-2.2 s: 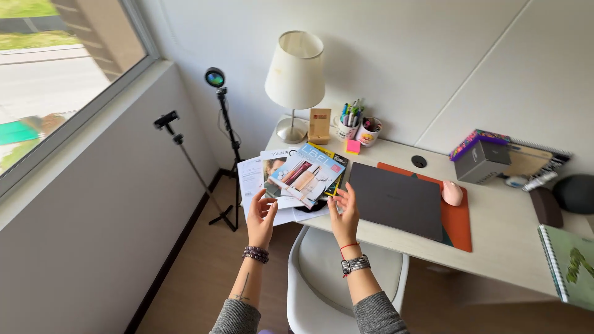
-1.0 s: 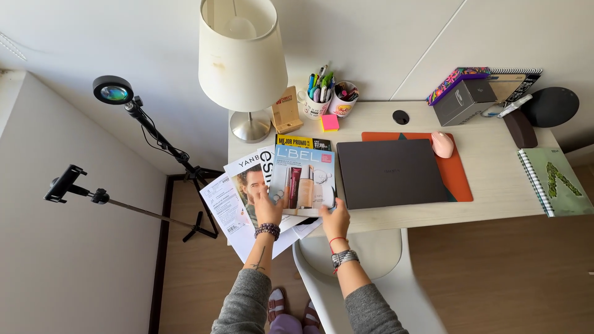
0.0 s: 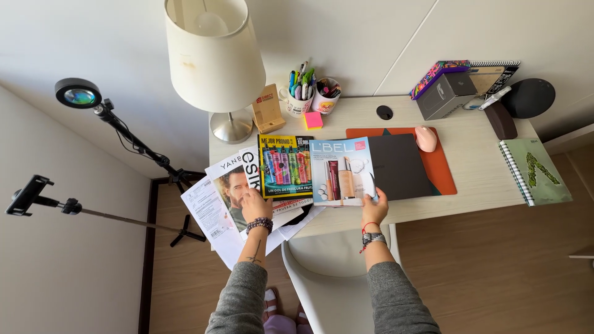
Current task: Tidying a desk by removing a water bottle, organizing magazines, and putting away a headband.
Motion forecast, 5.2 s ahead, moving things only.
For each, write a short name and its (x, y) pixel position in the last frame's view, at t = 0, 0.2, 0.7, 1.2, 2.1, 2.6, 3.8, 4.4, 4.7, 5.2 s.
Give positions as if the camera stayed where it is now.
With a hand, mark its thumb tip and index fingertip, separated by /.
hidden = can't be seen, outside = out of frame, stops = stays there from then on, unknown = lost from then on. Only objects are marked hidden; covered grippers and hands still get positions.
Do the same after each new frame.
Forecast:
light blue L'Bel catalog: (342, 172) (353, 173) (355, 173) (355, 173) (355, 173) (355, 173) (355, 173) hidden hidden hidden
Cyzone catalog with teal and yellow covers: (286, 166) (290, 166) (288, 167) (289, 167) (280, 169) (271, 177) (348, 179) (351, 173) stops
white and red Esika catalog: (252, 172) (252, 172) (252, 172) (252, 172) (252, 172) (252, 172) (252, 172) (252, 172) (252, 172) (277, 177)
left hand: (272, 200)/(256, 193) (270, 201)/(255, 193) (320, 205)/(306, 175) (315, 191)/(302, 168) (304, 187)/(296, 173) (296, 198)/(295, 182) (327, 200)/(315, 175) (328, 204)/(324, 179) (331, 205)/(325, 180) (301, 179)/(293, 169)
right hand: (366, 195)/(373, 188) (380, 195)/(386, 188) (358, 193)/(364, 186) (318, 190)/(323, 189) (310, 186)/(303, 175) (310, 190)/(303, 185) (370, 207)/(381, 206) (372, 207)/(383, 201) (376, 208)/(384, 202) (321, 190)/(329, 181)

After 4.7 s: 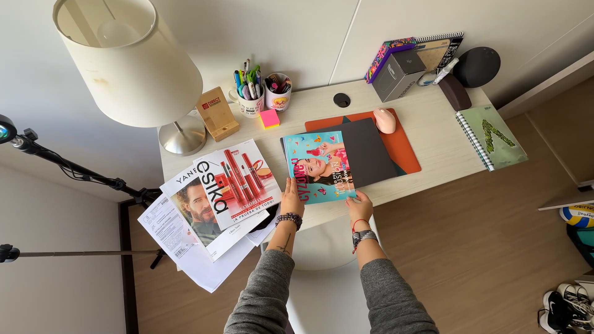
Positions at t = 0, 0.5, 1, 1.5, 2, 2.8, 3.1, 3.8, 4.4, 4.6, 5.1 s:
white and red Esika catalog: (238, 184) (234, 182) (247, 179) (256, 172) (307, 169) (315, 167) (316, 166) (324, 164) stops
Yanbal catalog with a man's face: (199, 206) (199, 206) (199, 206) (199, 206) (199, 206) (199, 206) (199, 206) (219, 198) (231, 195) (238, 185) (299, 171)
left hand: (303, 202)/(293, 177) (264, 182)/(255, 172) (229, 209)/(209, 203) (235, 206)/(225, 198) (285, 194)/(277, 183) (297, 192)/(288, 180) (299, 193)/(288, 184) (220, 215)/(193, 210) (219, 214)/(198, 214) (219, 207)/(206, 199) (282, 190)/(268, 174)
right hand: (348, 197)/(355, 190) (289, 188)/(296, 178) (282, 190)/(284, 182) (288, 189)/(290, 182) (337, 190)/(340, 184) (339, 204)/(352, 176) (345, 201)/(356, 175) (256, 202)/(259, 187) (266, 197)/(269, 190) (274, 193)/(275, 186) (329, 190)/(332, 182)

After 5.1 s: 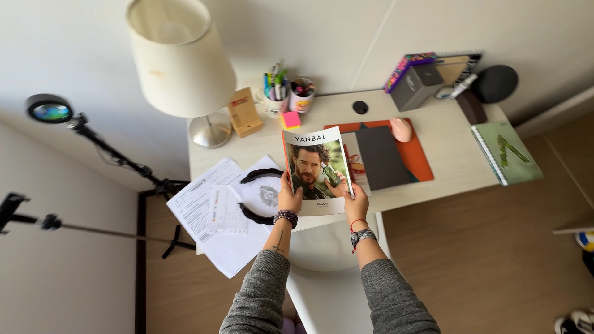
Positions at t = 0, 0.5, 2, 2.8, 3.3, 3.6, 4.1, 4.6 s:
white and red Esika catalog: (355, 165) (355, 165) (307, 147) (354, 164) stops
Yanbal catalog with a man's face: (317, 171) (338, 168) (351, 161) (351, 128) stops
left hand: (299, 188)/(287, 172) (309, 197)/(307, 187) (296, 170)/(288, 165) (330, 180)/(320, 178) (323, 186)/(315, 180) (321, 185)/(312, 177) (322, 187)/(311, 176) (266, 199)/(252, 187)
right hand: (344, 191)/(348, 184) (364, 184)/(372, 175) (337, 199)/(340, 181) (379, 189)/(377, 187) (369, 195)/(376, 190) (366, 194)/(373, 187) (368, 194)/(381, 185) (286, 221)/(284, 202)

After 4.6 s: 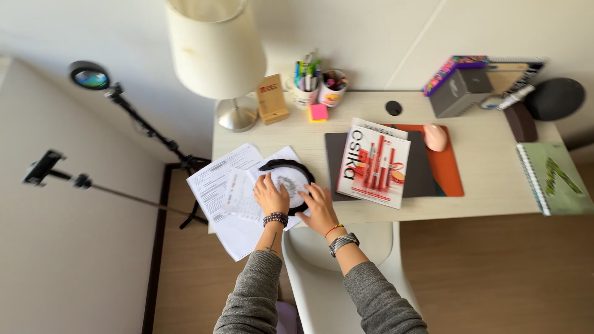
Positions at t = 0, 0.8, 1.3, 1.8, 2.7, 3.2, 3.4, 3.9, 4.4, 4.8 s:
black headband: (288, 186) (300, 168) (377, 161) stops
small handwritten note: (242, 194) (250, 178) (250, 179) (248, 174) (269, 173) (248, 182) (241, 187) (253, 184) (251, 174) (255, 167)
white sheet with an emblem drawing: (286, 184) (286, 184) (286, 184) (286, 184) (288, 182) (256, 188) (253, 191) (264, 191) (260, 185) (265, 174)
white printed documents: (221, 193) (221, 193) (221, 193) (221, 193) (221, 193) (241, 176) (241, 180) (253, 177) (256, 169) (255, 172)
left hand: (282, 186)/(270, 173) (263, 204)/(254, 181) (287, 198)/(275, 179) (274, 191)/(251, 177) (257, 189)/(254, 191) (253, 199)/(244, 195) (242, 207)/(233, 204) (246, 199)/(238, 192) (241, 190)/(233, 177) (245, 181)/(241, 172)
right hand: (298, 212)/(300, 192) (298, 199)/(298, 192) (360, 186)/(366, 181) (311, 195)/(316, 179) (310, 193)/(312, 189) (291, 189)/(294, 184) (291, 205)/(294, 187) (289, 207)/(290, 190) (285, 201)/(290, 182) (291, 202)/(295, 180)

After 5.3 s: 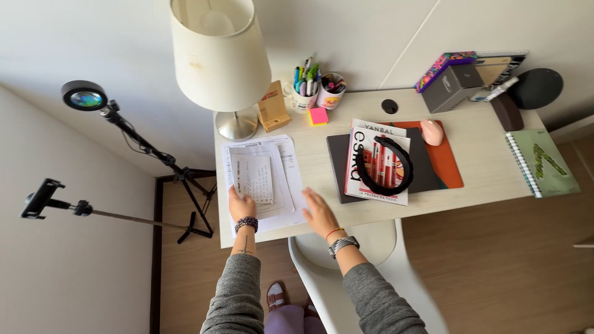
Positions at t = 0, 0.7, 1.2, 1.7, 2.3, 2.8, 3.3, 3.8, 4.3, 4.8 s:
white and red Esika catalog: (378, 166) (378, 166) (378, 166) (374, 166) (370, 173) (320, 174) (263, 187) (262, 189) stops
Yanbal catalog with a man's face: (380, 128) (380, 128) (380, 128) (378, 128) (376, 139) (322, 135) (257, 145) (259, 150) stops
black headband: (383, 166) (383, 166) (383, 166) (381, 167) (371, 171) (320, 170) (264, 181) stops
left hand: (244, 196)/(234, 186) (247, 204)/(225, 186) (309, 182)/(291, 164) (361, 179)/(337, 172) (354, 186)/(326, 181) (308, 188)/(287, 188) (256, 201)/(234, 204) (255, 202)/(227, 200) (262, 230)/(226, 202) (259, 231)/(228, 199)
right hand: (306, 206)/(307, 188) (290, 222)/(284, 206) (363, 189)/(380, 172) (392, 190)/(403, 195) (377, 194)/(382, 196) (331, 189)/(343, 189) (281, 199)/(292, 196) (279, 205)/(306, 189) (284, 233)/(295, 190) (284, 228)/(295, 190)

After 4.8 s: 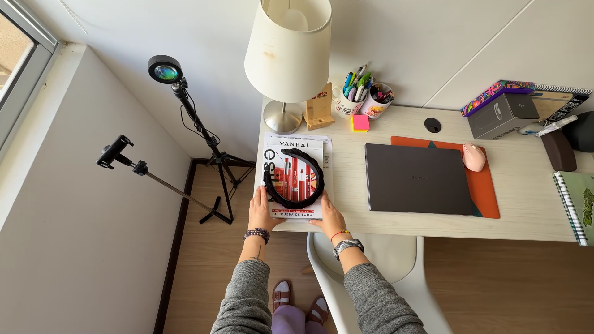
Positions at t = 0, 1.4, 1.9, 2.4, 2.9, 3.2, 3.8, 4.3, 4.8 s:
black headband: (293, 178) (310, 175) (404, 201) (531, 303) outside outside outside outside outside
left hand: (284, 221)/(261, 185) (292, 188)/(288, 168) (379, 198)/(376, 176) (499, 273)/(511, 255) outside outside outside outside outside
right hand: (308, 223)/(325, 188) (324, 193)/(332, 183) (415, 225)/(427, 223) (564, 327)/(587, 332) outside outside outside outside outside

